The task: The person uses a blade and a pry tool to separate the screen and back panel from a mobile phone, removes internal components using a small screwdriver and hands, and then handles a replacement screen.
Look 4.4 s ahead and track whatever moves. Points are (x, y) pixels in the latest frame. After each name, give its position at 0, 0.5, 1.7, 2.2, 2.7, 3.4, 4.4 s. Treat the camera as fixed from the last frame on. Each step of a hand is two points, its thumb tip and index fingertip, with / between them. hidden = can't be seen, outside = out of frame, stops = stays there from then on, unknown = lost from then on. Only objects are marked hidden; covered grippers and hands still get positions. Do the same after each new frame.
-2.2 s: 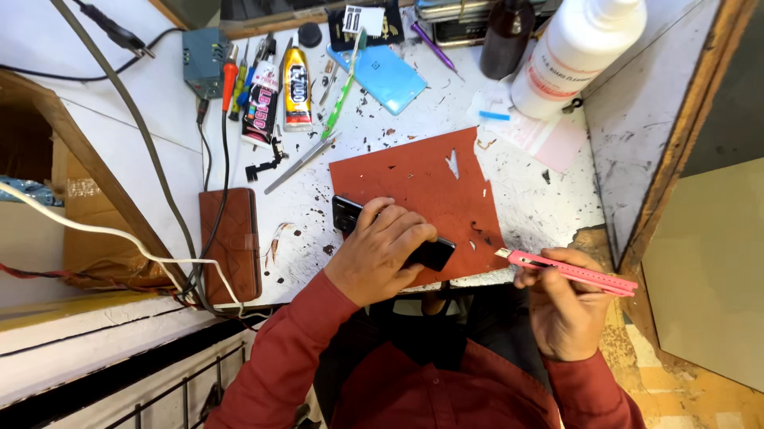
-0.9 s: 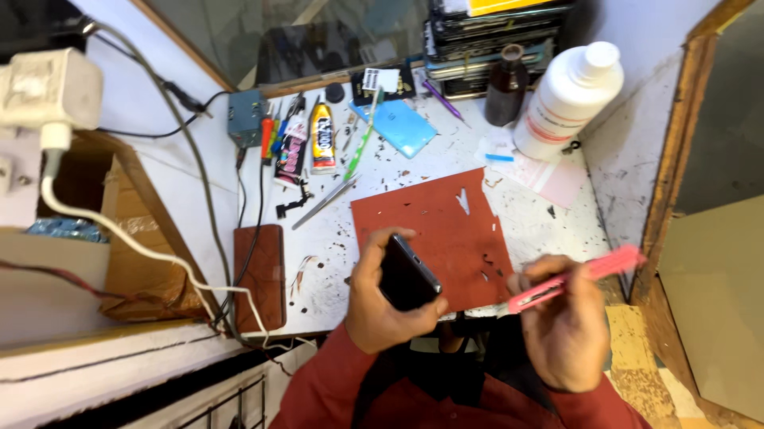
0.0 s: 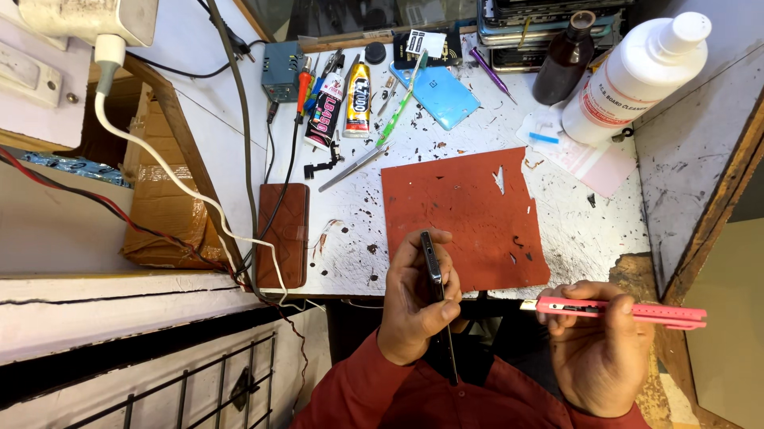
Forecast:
black smartphone: (437, 292) (466, 314) (481, 326) (479, 328) (480, 335) (485, 362) (485, 394)
pink utility knife: (618, 311) (590, 376) (593, 386) (582, 389) (598, 400) (578, 417) outside
left hand: (456, 305)/(447, 236) (509, 318)/(461, 252) (523, 339)/(488, 270) (529, 339)/(474, 266) (525, 342)/(473, 272) (529, 369)/(485, 298) (514, 396)/(494, 361)
right hand: (630, 305)/(576, 302) (534, 331)/(565, 327) (536, 349)/(570, 344) (535, 345)/(573, 350) (541, 356)/(571, 355) (532, 372)/(556, 384) (531, 397)/(540, 397)

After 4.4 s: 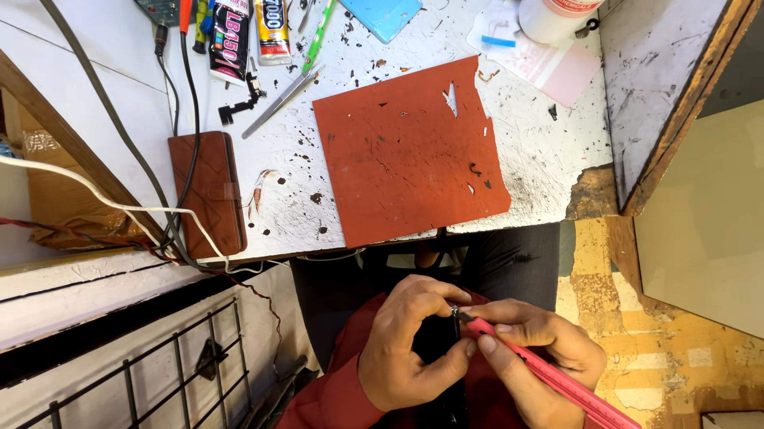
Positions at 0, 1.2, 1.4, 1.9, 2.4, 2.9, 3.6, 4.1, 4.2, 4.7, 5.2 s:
black smartphone: (439, 348) (430, 330) (422, 321) (398, 295) (389, 290) (403, 301) (431, 359) (431, 372) (430, 372) stops
pink utility knife: (549, 374) (533, 351) (569, 161) (529, 145) (482, 126) stops
thin black pry card: outside outside outside outside outside outside (549, 285) (543, 302) (544, 303) (530, 315) (542, 315)
left hand: (469, 343)/(447, 313) (453, 338)/(437, 311) (443, 332)/(428, 301) (417, 301)/(398, 279) (398, 290)/(395, 273) (422, 303)/(408, 278) (468, 356)/(441, 317) (468, 365)/(441, 325) (469, 365)/(442, 324) (475, 379)/(445, 325) (481, 395)/(442, 332)
right hand: (488, 339)/(497, 339) (489, 318)/(500, 318) (520, 194)/(542, 217) outside outside outside (496, 324)/(511, 280) (463, 326)/(468, 327) (463, 328)/(468, 326) (458, 339)/(460, 336) (473, 348)/(473, 347)

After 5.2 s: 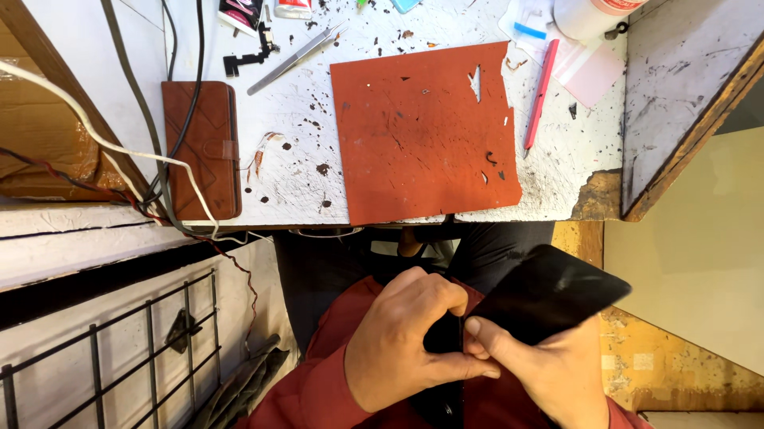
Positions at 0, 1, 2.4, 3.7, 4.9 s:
black smartphone: (445, 353) (450, 359) (451, 362) (461, 364) (466, 358)
thin black pry card: (547, 298) (557, 295) (545, 319) (527, 316) (517, 319)
left hand: (491, 371)/(457, 308) (495, 394)/(463, 319) (498, 402)/(462, 326) (497, 427)/(476, 329) (504, 417)/(480, 319)
right hand: (481, 326)/(483, 325) (486, 328)/(493, 324) (475, 339)/(482, 334) (481, 361)/(491, 347) (486, 362)/(497, 312)

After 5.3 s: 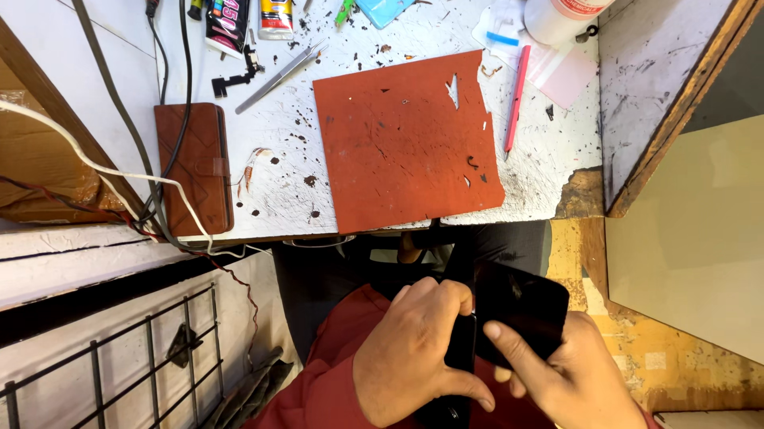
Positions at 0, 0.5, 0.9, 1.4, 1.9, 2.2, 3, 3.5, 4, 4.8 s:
black smartphone: (458, 357) (460, 357) (465, 360) (453, 300) (406, 130) (402, 133) (397, 135) (398, 139) (397, 141) (361, 145)
thin black pry card: (519, 316) (531, 304) (552, 303) (567, 244) (495, 109) (483, 107) (489, 91) (478, 99) (472, 95) (464, 172)
left hand: (493, 412)/(463, 312) (494, 412)/(466, 311) (502, 421)/(474, 316) (490, 335)/(445, 247) (420, 159)/(398, 75) (417, 162)/(397, 80) (410, 168)/(401, 81) (411, 169)/(403, 85) (409, 170)/(403, 88) (404, 158)/(379, 137)
right hand: (495, 336)/(500, 344) (497, 324)/(495, 326) (497, 319)/(502, 325) (506, 275)/(511, 266) (454, 128)/(453, 134) (452, 120)/(453, 136) (451, 107)/(452, 116) (441, 125)/(449, 137) (439, 124)/(445, 135) (411, 168)/(413, 144)

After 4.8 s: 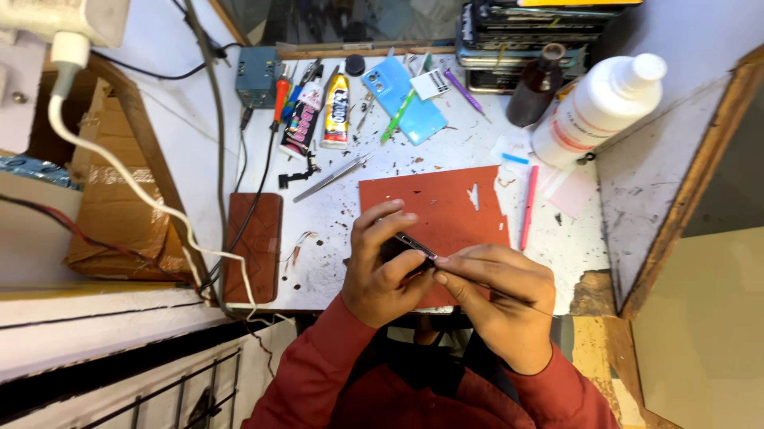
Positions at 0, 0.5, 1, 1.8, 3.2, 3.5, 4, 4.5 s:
black smartphone: (403, 254) (389, 258) (390, 260) (387, 270) (387, 271) (393, 273) stops
thin black pry card: (487, 284) (480, 296) (484, 307) (467, 314) (467, 292) (474, 313) (482, 333) (488, 347)
left hand: (437, 264)/(419, 252) (416, 269)/(406, 262) (414, 275)/(398, 265) (420, 304)/(398, 276) (407, 280)/(389, 266) (419, 278)/(387, 266) (434, 306)/(385, 253) (434, 307)/(382, 260)
right hand: (443, 276)/(445, 258) (429, 281)/(431, 268) (431, 286)/(436, 273) (420, 297)/(423, 277) (426, 287)/(426, 276) (427, 296)/(431, 284) (422, 314)/(430, 295) (440, 332)/(429, 307)

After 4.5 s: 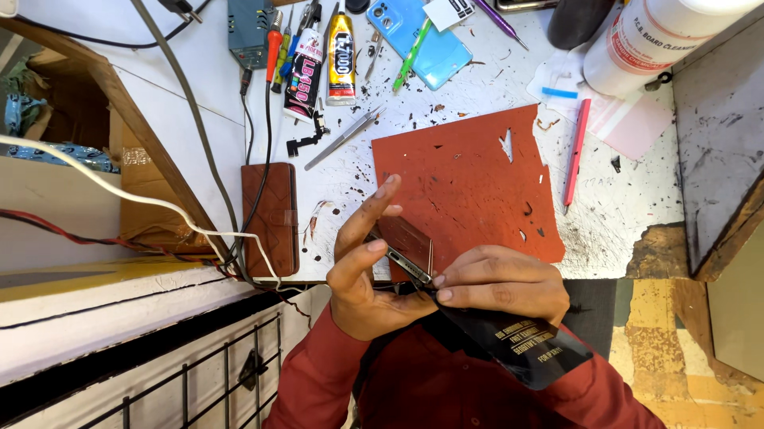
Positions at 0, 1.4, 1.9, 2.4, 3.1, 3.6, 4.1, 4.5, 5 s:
black smartphone: (405, 255) (466, 196) (467, 190) (463, 190) (468, 203) (465, 211) (448, 207) (450, 208) (440, 208)
thin black pry card: (516, 340) (619, 170) (600, 156) (593, 151) (588, 133) (573, 124) (576, 188) (546, 195) (503, 212)
left hand: (453, 288)/(382, 244) (520, 216)/(518, 108) (517, 210)/(516, 133) (511, 210)/(510, 137) (515, 225)/(524, 152) (509, 231)/(564, 161) (475, 205)/(475, 179) (475, 207)/(472, 182) (462, 200)/(455, 140)
right hand: (458, 320)/(445, 291) (540, 185)/(555, 183) (543, 175)/(552, 173) (537, 169)/(544, 165) (535, 157)/(542, 161) (537, 168)/(547, 163) (534, 197)/(537, 187) (523, 201)/(503, 193) (491, 213)/(471, 194)

